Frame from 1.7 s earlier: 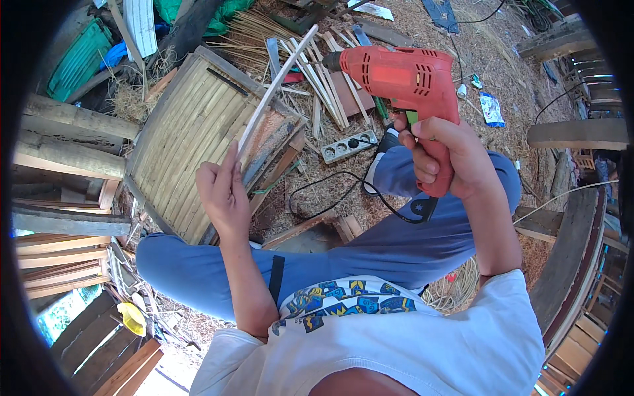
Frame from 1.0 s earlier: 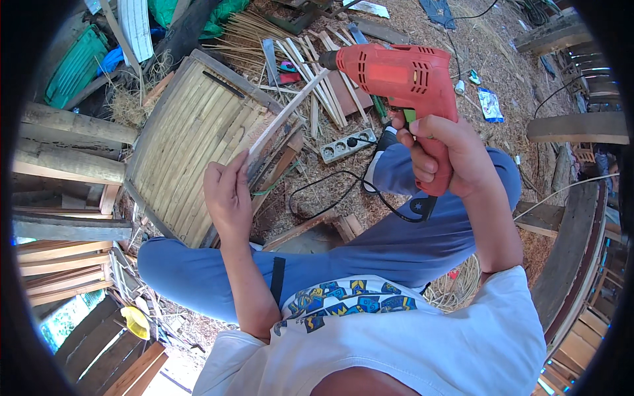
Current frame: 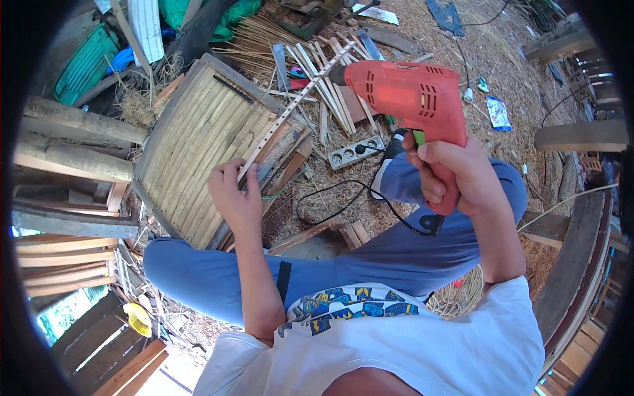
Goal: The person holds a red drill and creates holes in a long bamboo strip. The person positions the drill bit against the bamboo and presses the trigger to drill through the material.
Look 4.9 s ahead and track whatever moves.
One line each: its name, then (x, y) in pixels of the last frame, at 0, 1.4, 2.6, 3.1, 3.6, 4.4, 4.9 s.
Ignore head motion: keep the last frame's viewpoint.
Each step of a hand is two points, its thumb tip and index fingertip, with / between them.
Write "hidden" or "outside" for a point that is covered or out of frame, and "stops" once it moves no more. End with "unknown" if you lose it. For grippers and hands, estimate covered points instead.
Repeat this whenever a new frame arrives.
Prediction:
red electric drill: (414, 95) (340, 153) (330, 148) (329, 146) (326, 149) (311, 132) (288, 124)
long bamboo strip with holes: (292, 106) (283, 127) (281, 126) (282, 125) (282, 125) (277, 128) (273, 129)
left hand: (252, 163)/(244, 160) (262, 168)/(263, 160) (262, 172)/(264, 159) (263, 172)/(264, 159) (262, 172)/(263, 158) (261, 176)/(261, 162) (257, 175)/(258, 165)
right hand: (421, 148)/(408, 138) (381, 214)/(371, 193) (373, 216)/(364, 194) (370, 214)/(363, 190) (368, 218)/(360, 194) (353, 192)/(355, 176) (317, 183)/(335, 163)

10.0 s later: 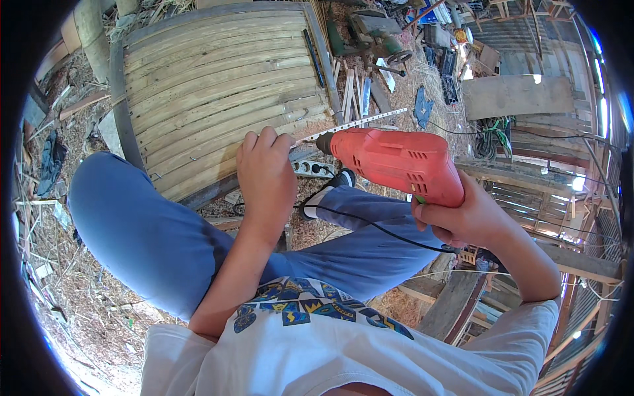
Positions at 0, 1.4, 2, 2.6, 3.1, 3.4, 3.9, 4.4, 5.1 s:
red electric drill: (398, 163) (398, 163) (397, 162) (396, 163) (397, 164) (398, 161) (428, 185) (400, 183) (396, 179)
left hand: (283, 147)/(289, 143) (282, 147)/(290, 142) (283, 147)/(290, 142) (283, 147)/(290, 142) (283, 146)/(291, 141) (279, 147)/(289, 140) (276, 143)/(280, 138) (268, 146)/(272, 139) (269, 149)/(271, 139)
right hand: (412, 212)/(421, 198) (412, 210)/(421, 197) (412, 210)/(421, 195) (411, 211)/(418, 198) (412, 212)/(419, 208) (419, 216)/(416, 209) (436, 234)/(430, 220) (411, 234)/(402, 218) (407, 229)/(399, 215)

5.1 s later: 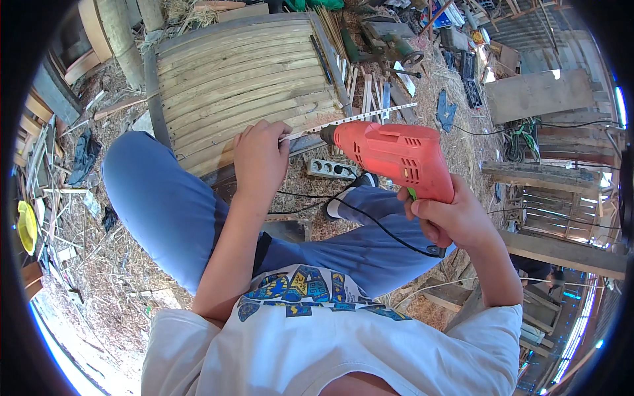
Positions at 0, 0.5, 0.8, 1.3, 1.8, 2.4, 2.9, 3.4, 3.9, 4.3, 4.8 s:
red electric drill: (396, 156) (397, 158) (399, 154) (401, 146) (399, 148) (399, 148) (401, 146) (403, 141) (401, 141) stops
right hand: (410, 205)/(404, 193) (412, 205)/(405, 194) (415, 201)/(408, 194) (421, 194)/(418, 187) (419, 200)/(417, 192) (416, 195)/(415, 190) (417, 193)/(418, 185) (420, 188)/(422, 177) (419, 189)/(422, 178) (419, 191)/(421, 180) (415, 193)/(420, 184)

